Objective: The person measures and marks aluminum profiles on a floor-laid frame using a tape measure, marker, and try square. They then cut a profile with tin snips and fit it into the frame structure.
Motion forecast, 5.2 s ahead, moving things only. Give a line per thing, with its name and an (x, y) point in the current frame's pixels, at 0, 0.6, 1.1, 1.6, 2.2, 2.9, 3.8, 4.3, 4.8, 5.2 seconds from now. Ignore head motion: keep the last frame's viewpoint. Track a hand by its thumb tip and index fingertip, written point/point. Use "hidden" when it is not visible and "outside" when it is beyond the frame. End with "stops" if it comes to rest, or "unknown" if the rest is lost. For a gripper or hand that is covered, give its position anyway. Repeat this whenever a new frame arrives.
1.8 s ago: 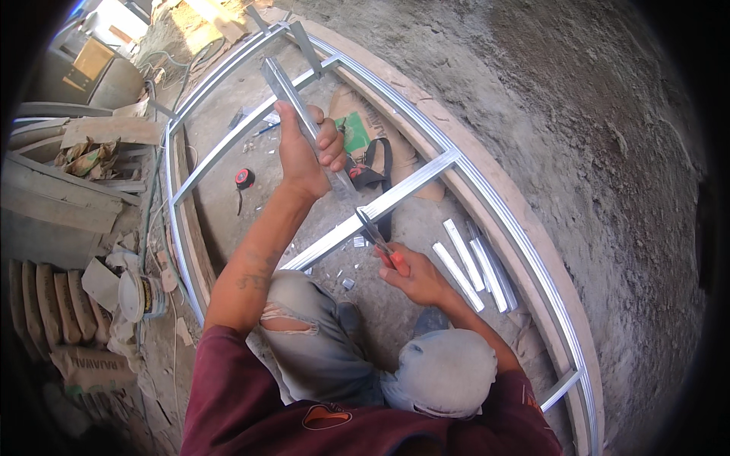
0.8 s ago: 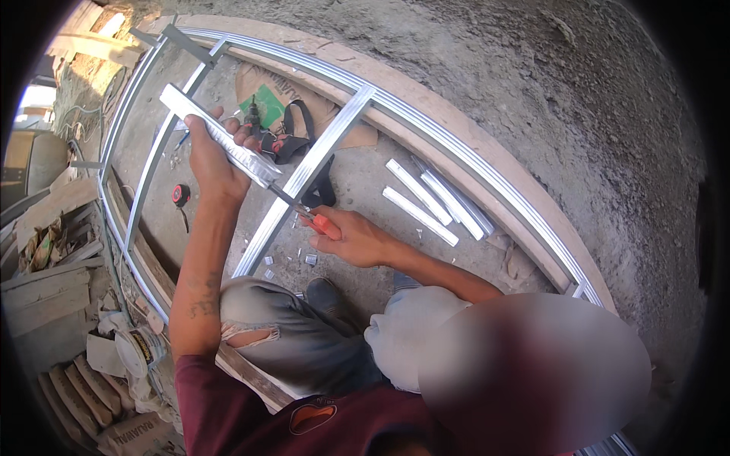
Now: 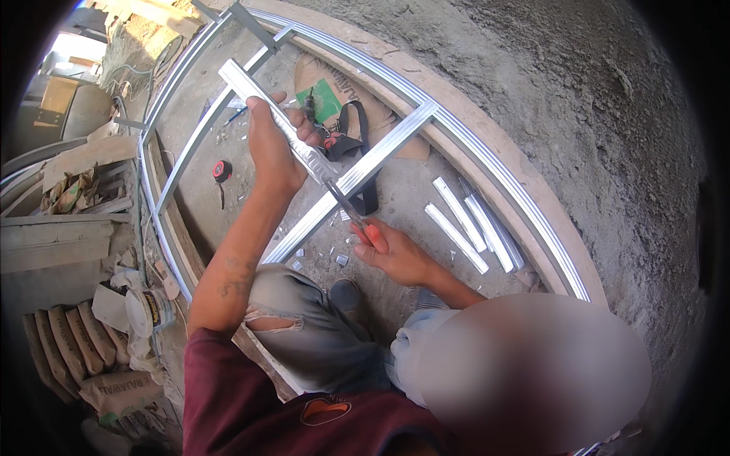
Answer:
short aluminum profile piece: (279, 122) (280, 120) (283, 124) (270, 117) (272, 109) (317, 117) (357, 134) (350, 102) (350, 106) (350, 97)
orange-handled tin snips: (358, 220) (372, 215) (369, 216) (374, 211) (398, 181) (402, 157) (435, 146) (431, 130) (425, 137) (426, 130)
left hand: (252, 95)/(286, 95) (252, 97)/(285, 93) (251, 101)/(283, 98) (231, 91)/(278, 104) (236, 87)/(288, 94) (295, 82)/(316, 97) (367, 173)/(388, 150) (333, 103)/(337, 88) (334, 105)/(346, 92) (340, 109)/(346, 84)
right hand: (355, 247)/(353, 227) (367, 243)/(362, 228) (365, 244)/(360, 234) (370, 241)/(369, 225) (380, 210)/(376, 194) (374, 194)/(379, 173) (405, 177)/(417, 157) (390, 157)/(404, 139) (386, 163)/(396, 144) (386, 156)/(396, 139)

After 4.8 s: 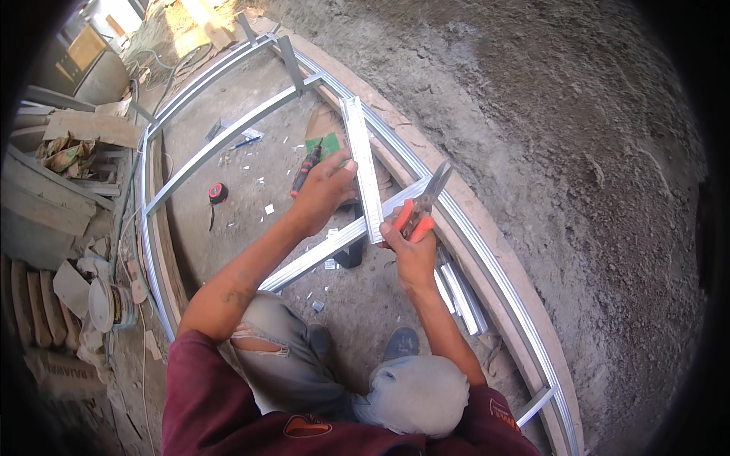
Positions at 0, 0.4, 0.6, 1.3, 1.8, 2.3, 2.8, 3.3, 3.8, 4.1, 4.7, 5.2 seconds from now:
short aluminum profile piece: (364, 169) (367, 161) (358, 170) (388, 198) (329, 196) (337, 209) (337, 225) (352, 239) (339, 163) (314, 139) (323, 167) (324, 172)
orange-handled tin snips: (421, 207) (424, 202) (418, 207) (445, 197) (436, 255) (425, 265) (421, 272) (422, 279) (392, 254) (367, 245) (381, 263) (380, 265)
left hand: (352, 164)/(362, 155) (358, 170)/(364, 148) (352, 159)/(363, 145) (379, 208)/(376, 186) (331, 207)/(323, 188) (334, 210)/(330, 194) (338, 229)/(342, 213) (348, 232)/(360, 222) (330, 170)/(349, 127) (283, 125)/(294, 109) (319, 142)/(319, 134) (316, 146)/(323, 138)
right hand: (385, 224)/(394, 210) (387, 218)/(396, 205) (381, 228)/(390, 213) (426, 203)/(442, 182) (430, 276)/(421, 275) (425, 278)/(415, 289) (421, 289)/(427, 299) (421, 295)/(438, 308) (394, 261)/(371, 272) (363, 259)/(346, 265) (377, 287)/(367, 274) (371, 289)/(374, 263)

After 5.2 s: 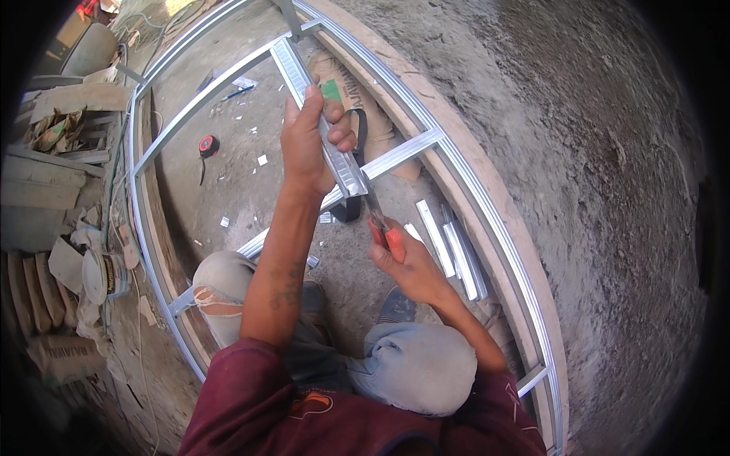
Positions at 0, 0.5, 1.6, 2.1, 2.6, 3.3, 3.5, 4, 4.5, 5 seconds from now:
short aluminum profile piece: (321, 117) (325, 118) (337, 121) (329, 115) (327, 119) (328, 122) (318, 118) (333, 121) (348, 129) (375, 132)
orange-handled tin snips: (381, 223) (382, 225) (387, 224) (387, 226) (383, 220) (382, 225) (379, 237) (375, 234) (379, 242) (378, 243)
left hand: (312, 88)/(321, 80) (322, 89)/(327, 82) (334, 94)/(335, 97) (308, 93)/(327, 93) (317, 94)/(329, 96) (314, 99)/(330, 104) (296, 92)/(322, 90) (308, 95)/(346, 79) (340, 96)/(377, 94) (380, 99)/(409, 110)
right hand: (371, 250)/(374, 219) (373, 251)/(371, 230) (384, 242)/(362, 234) (376, 254)/(374, 223) (372, 247)/(372, 218) (370, 249)/(373, 232) (378, 266)/(375, 261) (381, 251)/(370, 273) (382, 255)/(388, 278) (390, 260)/(372, 273)

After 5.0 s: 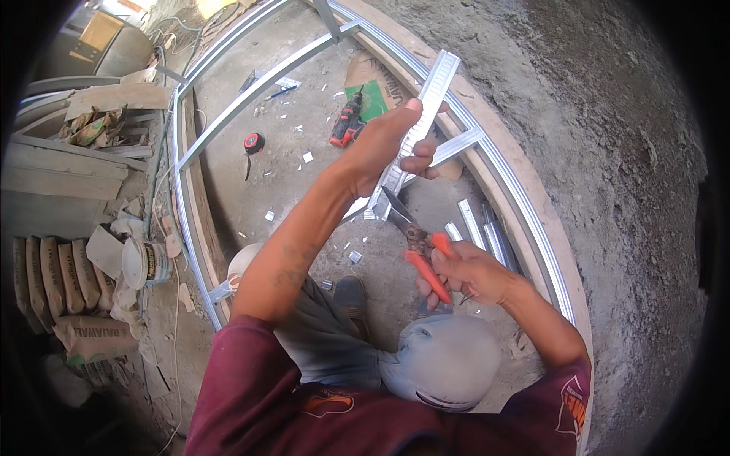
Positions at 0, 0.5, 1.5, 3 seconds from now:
short aluminum profile piece: (415, 133) (408, 147) (435, 162) (298, 172)
orange-handled tin snips: (419, 241) (399, 249) (413, 255) (433, 257)
left hand: (419, 102)/(447, 112) (422, 122)/(441, 136) (455, 154)/(451, 150) (268, 174)/(271, 173)
right hand: (429, 256)/(411, 269) (406, 261)/(408, 291) (417, 274)/(416, 266) (367, 151)/(364, 112)

